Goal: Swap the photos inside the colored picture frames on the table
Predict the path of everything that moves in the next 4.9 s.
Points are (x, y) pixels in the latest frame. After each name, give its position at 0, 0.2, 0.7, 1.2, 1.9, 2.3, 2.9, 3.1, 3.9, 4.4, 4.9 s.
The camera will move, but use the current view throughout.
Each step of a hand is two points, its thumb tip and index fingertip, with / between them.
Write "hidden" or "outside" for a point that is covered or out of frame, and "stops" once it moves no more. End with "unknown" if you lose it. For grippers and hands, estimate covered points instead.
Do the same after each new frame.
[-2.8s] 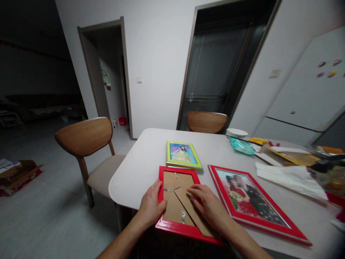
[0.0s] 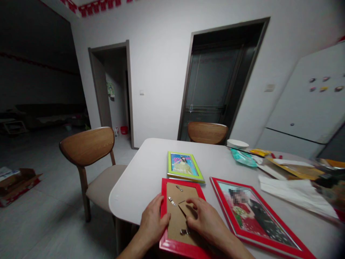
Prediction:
brown backing board of the red frame: (185, 212) (184, 205) (144, 199) (142, 203) (138, 202) stops
purple wedding photo with cream paper backing: hidden hidden (186, 214) (190, 211) (165, 198) (166, 207) (167, 206) (167, 204) (195, 212) (198, 211) (190, 212)
left hand: (166, 214)/(165, 196) (168, 207)/(168, 201) (134, 192)/(134, 196) (142, 200)/(140, 186) (157, 208)/(156, 188) (148, 224)/(150, 206) (159, 239)/(166, 214) (159, 230)/(169, 206) (173, 222)/(170, 199) (182, 257)/(186, 229) outside/(188, 235)
right hand: (192, 215)/(186, 200) (190, 210)/(185, 196) (204, 209)/(205, 198) (207, 202)/(207, 189) (211, 201)/(210, 188) (212, 209)/(210, 198) (190, 205)/(189, 192) (178, 199)/(181, 182) (207, 195)/(201, 188) (202, 194)/(196, 190) (198, 196)/(201, 199)

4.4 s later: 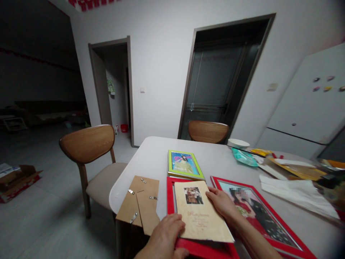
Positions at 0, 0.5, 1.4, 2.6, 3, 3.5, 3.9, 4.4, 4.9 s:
small red picture frame: (194, 212) (194, 212) (194, 212) (187, 210) stops
brown backing board of the red frame: (140, 201) (140, 201) (139, 199) (187, 209) stops
purple wedding photo with cream paper backing: (198, 209) (191, 211) (190, 211) hidden hidden hidden hidden hidden hidden
left hand: (182, 255)/(187, 228) outside/(188, 233) (132, 221)/(137, 201) (193, 250)/(184, 220) outside/(183, 222) outside/(183, 221) outside/(180, 220) outside/(183, 224) outside/(180, 229)
right hand: (202, 193)/(197, 188) (199, 195)/(201, 197) (147, 224)/(145, 205) (205, 237)/(195, 219) (200, 216)/(195, 207) (200, 208)/(200, 214) (193, 231)/(185, 231) (192, 248)/(186, 243) (183, 214)/(177, 210)

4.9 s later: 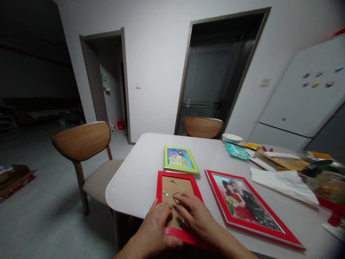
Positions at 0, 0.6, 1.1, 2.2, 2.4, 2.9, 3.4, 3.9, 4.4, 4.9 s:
small red picture frame: (181, 203) (181, 203) (181, 205) (186, 196) (189, 203) (187, 205) (215, 199) (244, 198) (245, 201) (245, 201)
purple wedding photo with cream paper backing: hidden hidden hidden (186, 195) (189, 202) (186, 204) (215, 197) (244, 197) (246, 200) (246, 200)
lime green picture frame: (180, 159) (180, 159) (180, 159) (180, 159) (180, 159) (180, 159) (180, 159) (180, 159) (181, 162) (185, 182)
blue photo of a woman in a gown with cream paper backing: (180, 158) (180, 158) (180, 158) (180, 158) (180, 158) (180, 158) (180, 158) (180, 158) (180, 161) (181, 180)
left hand: (182, 252)/(175, 221) (182, 254)/(173, 228) (179, 254)/(173, 232) (171, 206)/(159, 181) (175, 234)/(165, 199) (170, 243)/(165, 203) (202, 245)/(188, 201) (240, 227)/(221, 194) (173, 177)/(175, 170) (189, 196)/(180, 173)
right hand: (178, 206)/(172, 203) (170, 195)/(165, 196) (175, 178)/(177, 181) (199, 186)/(199, 178) (203, 191)/(202, 181) (201, 191)/(198, 182) (233, 195)/(228, 180) (265, 196)/(253, 184) (194, 172)/(194, 164) (196, 181)/(199, 164)

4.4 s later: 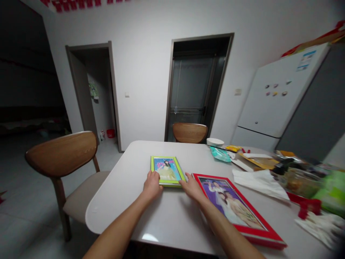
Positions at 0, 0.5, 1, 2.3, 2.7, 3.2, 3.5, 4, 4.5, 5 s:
lime green picture frame: (167, 170) (167, 193) (165, 217) (165, 213) (166, 214) (168, 216) stops
brown backing board of the green frame: hidden hidden (163, 216) (162, 213) (163, 214) (165, 216) (165, 215) (165, 218) (164, 216) (160, 206)
blue photo of a woman in a gown with cream paper backing: (167, 170) (164, 191) hidden hidden hidden hidden hidden hidden hidden hidden
left hand: (161, 187)/(162, 179) (172, 208)/(164, 184) (147, 216)/(146, 198) (143, 230)/(143, 204) (144, 230)/(144, 205) (145, 232)/(144, 206) (145, 232)/(145, 207) (145, 232)/(145, 207) (145, 232)/(145, 207) (150, 218)/(149, 206)
right hand: (180, 180)/(180, 172) (177, 192)/(182, 173) outside/(138, 229) (161, 208)/(158, 206) (150, 207)/(151, 213) (157, 193)/(156, 195) (163, 188)/(161, 189) (164, 209)/(158, 201) (166, 225)/(163, 212) (169, 211)/(164, 201)

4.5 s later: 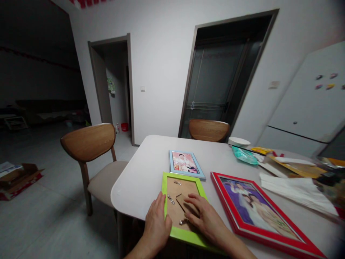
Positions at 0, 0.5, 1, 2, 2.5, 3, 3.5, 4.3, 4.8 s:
lime green picture frame: (188, 207) (188, 207) (189, 207) (191, 206) (190, 201) (187, 205) stops
brown backing board of the green frame: (186, 206) (184, 196) (151, 191) (136, 192) stops
blue photo of a woman in a gown with cream paper backing: hidden hidden (188, 205) (190, 205) (170, 180) (157, 200) (159, 201) (158, 173) (193, 202)
left hand: (164, 217)/(163, 196) (171, 205)/(169, 195) (140, 187)/(142, 189) (183, 234)/(178, 206) (167, 200)/(168, 180) (142, 211)/(141, 199) (147, 229)/(159, 206) (139, 176)/(141, 174) (167, 214)/(167, 199)
right hand: (186, 215)/(182, 203) (189, 203)/(183, 193) (202, 204)/(201, 195) (206, 196)/(206, 182) (202, 190)/(204, 174) (206, 203)/(203, 194) (197, 203)/(196, 192) (176, 199)/(171, 197) (203, 191)/(196, 182)

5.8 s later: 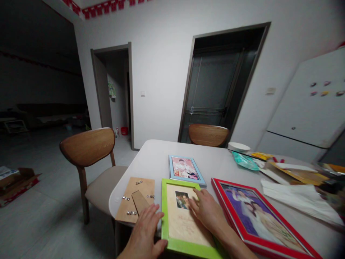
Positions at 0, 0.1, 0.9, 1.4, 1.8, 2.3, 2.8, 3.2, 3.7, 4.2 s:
brown backing board of the green frame: (137, 200) (138, 199) (169, 203) (185, 210) (184, 210) (184, 209) (186, 212) stops
left hand: (159, 241)/(163, 214) (142, 233)/(147, 206) (165, 235)/(164, 210) (184, 239)/(181, 221) outside/(179, 225) (185, 258)/(178, 233) outside/(180, 235) outside/(179, 237) outside/(180, 235) outside/(180, 232)
right hand: (191, 197)/(192, 191) (183, 200)/(181, 192) (187, 225)/(177, 210) (198, 231)/(192, 219) (199, 210)/(195, 206) (197, 204)/(194, 208) (201, 208)/(198, 213) (191, 205)/(185, 200) (171, 207)/(172, 216) (177, 188)/(176, 190)

